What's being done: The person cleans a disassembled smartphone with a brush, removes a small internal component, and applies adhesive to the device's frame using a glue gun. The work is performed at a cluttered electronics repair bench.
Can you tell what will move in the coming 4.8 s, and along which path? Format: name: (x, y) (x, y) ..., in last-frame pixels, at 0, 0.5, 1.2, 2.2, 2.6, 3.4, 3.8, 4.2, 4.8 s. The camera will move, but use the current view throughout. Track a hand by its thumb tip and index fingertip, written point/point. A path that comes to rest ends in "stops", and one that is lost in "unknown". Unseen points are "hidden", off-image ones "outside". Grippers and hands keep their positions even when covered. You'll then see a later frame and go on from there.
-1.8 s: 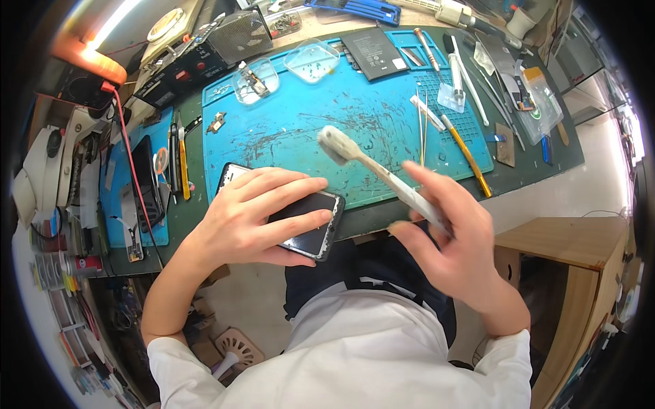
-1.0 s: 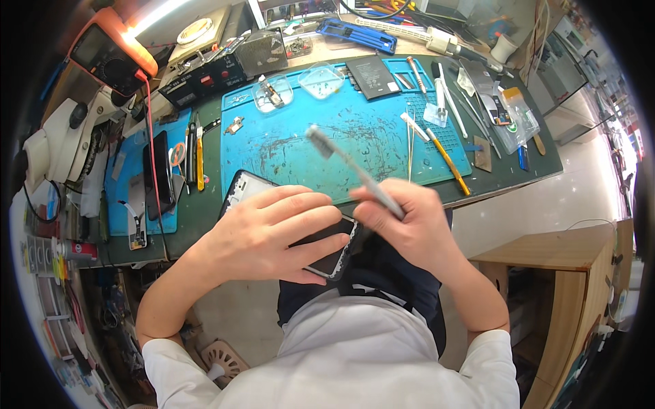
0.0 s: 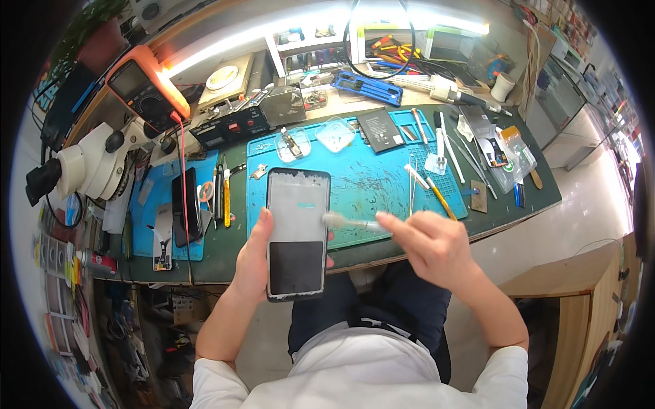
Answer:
disassembled smartphone frame: (298, 234) (291, 233) (264, 204) (281, 204) (315, 228) (317, 232) (317, 243) (316, 253) (254, 208)
worn gray-white toothbrush: (374, 226) (364, 238) (354, 260) (323, 269) (349, 154) (338, 237) (341, 210) (378, 211) (443, 149)
left hand: (257, 202)/(313, 200) (257, 203)/(308, 201) (215, 195)/(268, 157) (233, 195)/(279, 157) (264, 206)/(333, 187) (253, 209)/(339, 196) (263, 224)/(331, 210) (271, 224)/(340, 221) (199, 206)/(229, 179)
right hand: (407, 233)/(386, 211) (404, 242)/(380, 225) (378, 281)/(365, 252) (364, 284)/(333, 262) (391, 190)/(361, 156) (379, 266)/(351, 239) (393, 239)/(363, 211) (416, 246)/(391, 213) (448, 178)/(448, 160)

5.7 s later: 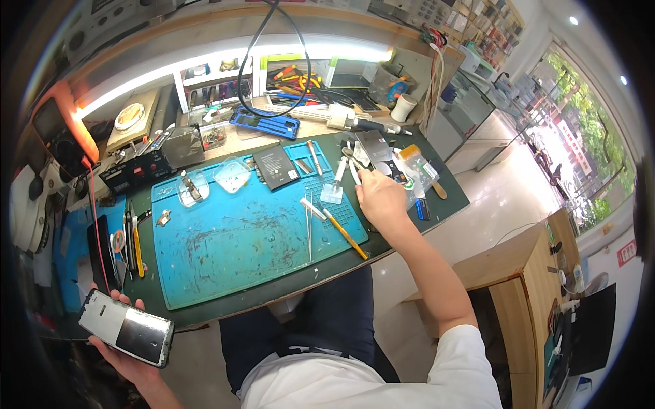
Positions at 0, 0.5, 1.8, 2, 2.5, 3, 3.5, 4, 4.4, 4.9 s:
disassembled smartphone frame: (126, 327) (113, 336) (76, 367) (79, 364) (81, 363) (83, 363) (90, 346) (92, 340) (106, 338) (115, 320)
worn gray-white toothbrush: (360, 170) (378, 185) stops
white toothbrush with black bristles: (353, 171) (321, 216) (223, 228) (192, 300) (182, 282) (272, 274) (369, 280) (285, 290) (284, 369) (272, 271)
left hand: (92, 338)/(94, 286) (83, 349)/(82, 295) unknown
right hand: (357, 186)/(367, 183) (354, 232)/(339, 214) (249, 257)/(230, 239) (227, 311)/(204, 303) (213, 299)/(189, 291) (300, 310)/(270, 291) (391, 277)/(376, 265) (321, 317)/(300, 307) (326, 349)/(301, 349) (308, 294)/(289, 275)

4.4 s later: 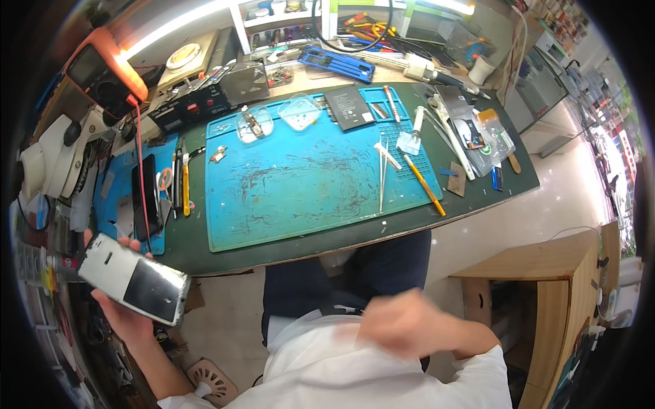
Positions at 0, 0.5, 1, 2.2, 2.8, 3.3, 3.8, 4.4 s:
disassembled smartphone frame: (134, 279) (147, 259) (262, 224) (302, 194) (300, 188) (307, 224) (306, 226) (303, 232)
white toothbrush with black bristles: (327, 329) (339, 216) (446, 152) stops
left hand: (92, 292)/(98, 230) (110, 276)/(114, 228) (269, 269)/(211, 212) (255, 212)/(256, 189) (297, 173)/(326, 154) (291, 186)/(342, 191) (294, 189)/(340, 197) (293, 186)/(338, 199)
right hand: (376, 313)/(351, 309) (371, 248)/(355, 224) (412, 179)/(414, 158) (426, 185)/(428, 169) (397, 175)/(396, 150) (361, 174)/(352, 167) (358, 181)/(355, 174) (352, 188)/(350, 177)

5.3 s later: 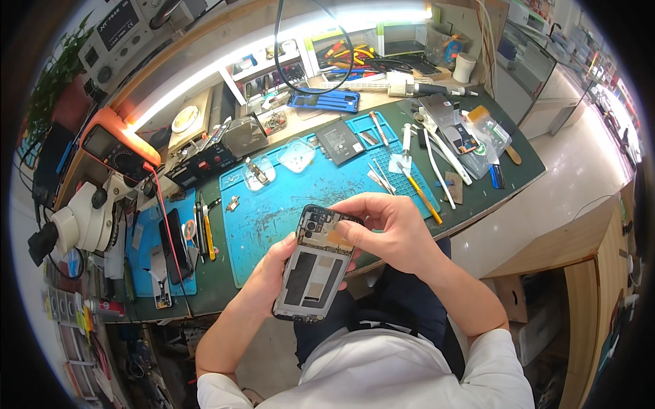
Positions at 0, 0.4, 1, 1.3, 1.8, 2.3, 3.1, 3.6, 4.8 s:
disassembled smartphone frame: (317, 263) (319, 263) (322, 266) (322, 268) (331, 271) (345, 294) (347, 292) (317, 266) (298, 227)
left hand: (295, 229)/(337, 230) (296, 229)/(339, 230) (301, 230)/(343, 234) (302, 229)/(347, 234) (303, 238)/(329, 226) (305, 250)/(317, 242) (310, 250)/(316, 249) (279, 239)/(340, 245) (269, 221)/(248, 191)
right hand: (342, 228)/(332, 215) (346, 228)/(333, 215) (349, 230)/(339, 219) (349, 229)/(339, 220) (353, 230)/(343, 221) (352, 251)/(342, 239) (350, 249)/(340, 240) (348, 219)/(337, 209) (416, 98)/(410, 79)

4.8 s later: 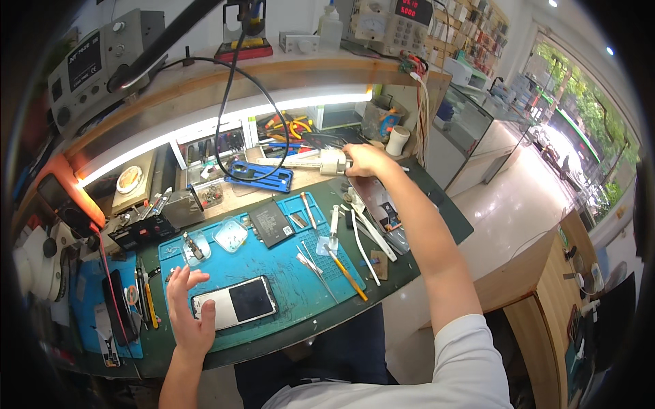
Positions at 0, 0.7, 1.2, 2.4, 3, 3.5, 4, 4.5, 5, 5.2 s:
white glue gun with black cartridge: (334, 163) (500, 251) (450, 316) (454, 313) (459, 324) (460, 330) (447, 325) (450, 336) (447, 340) (449, 331)
small white nozzle cap: hidden (420, 282) (368, 345) (375, 343) (377, 356) (377, 356) (371, 357) (370, 364) (369, 371) (361, 359)
left hand: (208, 298)/(188, 269) (326, 325)/(325, 303) (372, 348)/(361, 353) (374, 346)/(368, 348) (374, 360)/(366, 357) (368, 350)/(371, 371) (376, 366)/(361, 362) (374, 368)/(359, 391) (361, 356)/(356, 389) (372, 374)/(372, 366)
right hand: (349, 172)/(345, 152) (486, 234)/(478, 251) (435, 301)/(428, 319) (438, 301)/(434, 320) (447, 315)/(440, 334) (446, 325)/(441, 340) (434, 319)/(432, 338) (436, 338)/(437, 352) (431, 343)/(431, 355) (430, 327)/(429, 345)

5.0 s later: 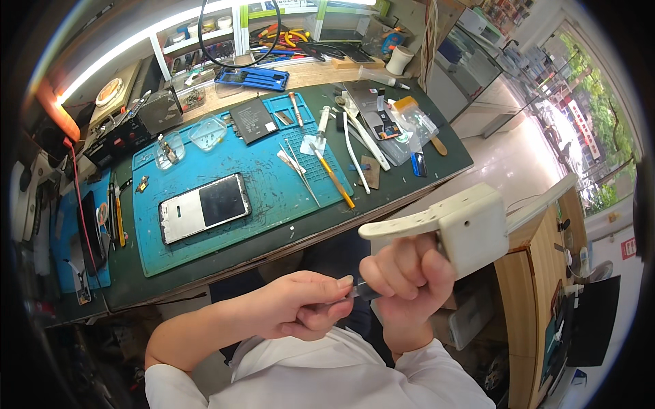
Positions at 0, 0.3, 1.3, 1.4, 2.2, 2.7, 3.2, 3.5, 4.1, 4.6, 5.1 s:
white glue gun with black cartridge: (471, 230) (469, 225) (527, 214) (515, 212) (448, 193) (445, 193) (440, 194) (439, 190) stops
small white nozzle cap: (352, 291) (343, 276) (316, 275) (316, 273) (353, 260) (349, 256) (343, 242) (344, 249) (335, 254) stops
left hand: (343, 272)/(335, 316) (356, 298)/(356, 290) (324, 280)/(322, 276) (324, 280)/(323, 274) (338, 260)/(364, 253) (350, 263)/(354, 251) (359, 249)/(363, 240) (363, 255)/(367, 250) (361, 259)/(362, 257) (362, 259)/(364, 257) (360, 258)/(355, 255)
right hand: (434, 255)/(430, 277) (432, 237)/(427, 264) (512, 212)/(506, 227) (499, 209)/(494, 226) (447, 191)/(442, 216) (440, 193)/(437, 219) (435, 190)/(433, 217) (433, 192)/(431, 219) (434, 191)/(432, 219) (433, 192)/(429, 218) (438, 188)/(436, 215)

